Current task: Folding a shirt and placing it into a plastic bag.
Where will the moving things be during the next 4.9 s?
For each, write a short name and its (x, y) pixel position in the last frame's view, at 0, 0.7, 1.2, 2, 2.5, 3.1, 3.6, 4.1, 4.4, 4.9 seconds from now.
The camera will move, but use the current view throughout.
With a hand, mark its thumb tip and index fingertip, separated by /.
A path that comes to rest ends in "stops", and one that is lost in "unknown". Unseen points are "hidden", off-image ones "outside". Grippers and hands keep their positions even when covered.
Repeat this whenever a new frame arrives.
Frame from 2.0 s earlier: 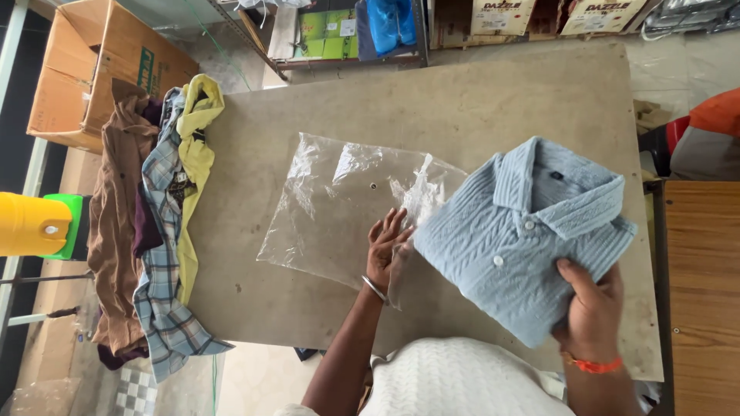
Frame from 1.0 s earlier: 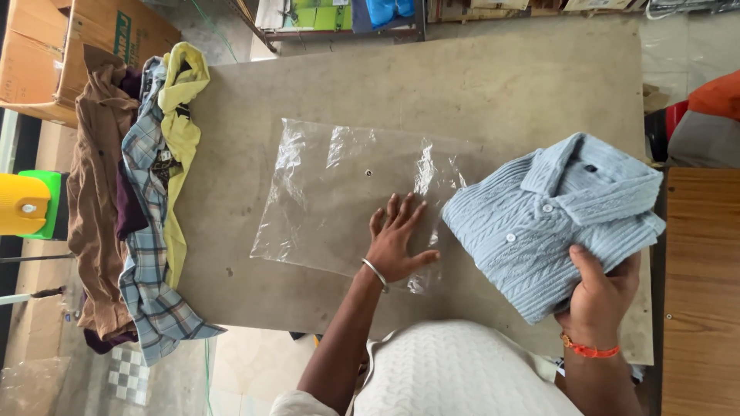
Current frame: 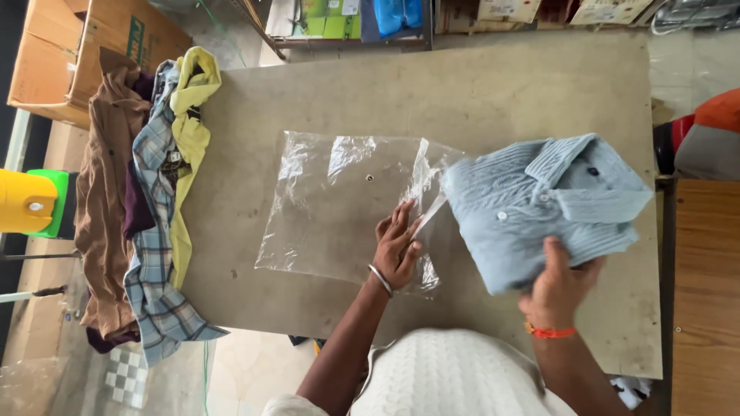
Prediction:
folded light blue knit shirt: (543, 211) (524, 210) (516, 216) (504, 238) (456, 217) (447, 243) (445, 245) (424, 262) (418, 255) (425, 215)
clear plastic bag: (361, 208) (369, 207) (364, 210) (367, 206) (396, 188) (403, 190) (432, 174) (423, 214) (421, 220) (451, 251)
left hand: (417, 243)/(421, 218) (435, 246)/(439, 213) (429, 247)/(435, 215) (442, 251)/(450, 220) (467, 294)/(476, 253) (389, 290)/(387, 259) (380, 264)/(366, 224) (359, 300)/(358, 272) (353, 301)/(354, 274) (336, 343)/(334, 303)
right hand: (549, 243)/(585, 223) (525, 250)/(526, 235) (516, 312)/(517, 305) (489, 210)/(486, 186) (489, 193)/(494, 172) (493, 217)/(506, 178) (508, 244)/(504, 241) (510, 320)/(500, 312) (523, 303)/(510, 304) (629, 206)/(617, 193)

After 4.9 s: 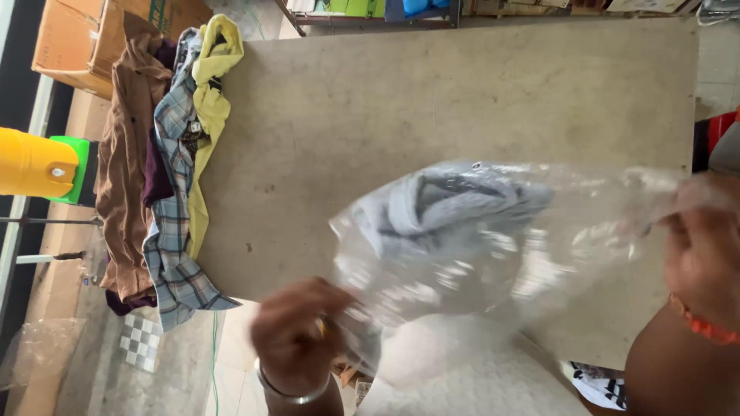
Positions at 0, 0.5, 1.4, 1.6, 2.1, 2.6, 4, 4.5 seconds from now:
folded light blue knit shirt: (449, 208) (511, 234) (494, 195) (493, 197) (495, 197) (494, 193) (482, 228) (474, 243)
clear plastic bag: (474, 248) (562, 248) (501, 149) (497, 157) (498, 158) (498, 159) (482, 198) (478, 210)
left hand: (350, 335)/(350, 295) (466, 294)/(478, 240) (467, 225)/(466, 182) (486, 203)/(482, 157) (490, 179)/(485, 140) (494, 170)/(488, 132) (416, 231)/(394, 207) (436, 243)/(418, 230)
right hand: (674, 211)/(661, 196) (717, 353)/(700, 333) (534, 229)/(559, 202) (505, 199)/(533, 163) (510, 182)/(537, 146) (511, 171)/(531, 136) (547, 267)/(596, 238) (537, 256)/(544, 244)

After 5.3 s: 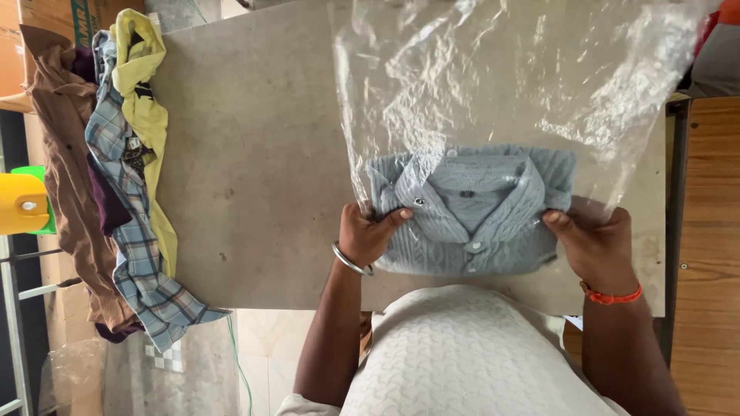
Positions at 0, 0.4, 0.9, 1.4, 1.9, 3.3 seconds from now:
folded light blue knit shirt: (472, 210) (469, 206) (467, 185) (466, 192) (419, 193) (344, 340)
clear plastic bag: (491, 133) (487, 142) (476, 137) (478, 144) (458, 156) (341, 341)
left hand: (409, 212)/(401, 212) (413, 183)/(392, 171) (461, 201)/(439, 156) (423, 243)/(416, 255) (392, 244)/(379, 232) (349, 356)/(344, 356)
right hand: (551, 214)/(549, 202) (549, 191)/(553, 181) (465, 199)/(481, 155) (525, 213)/(560, 179) (486, 290)/(483, 230) (508, 209)/(511, 215)

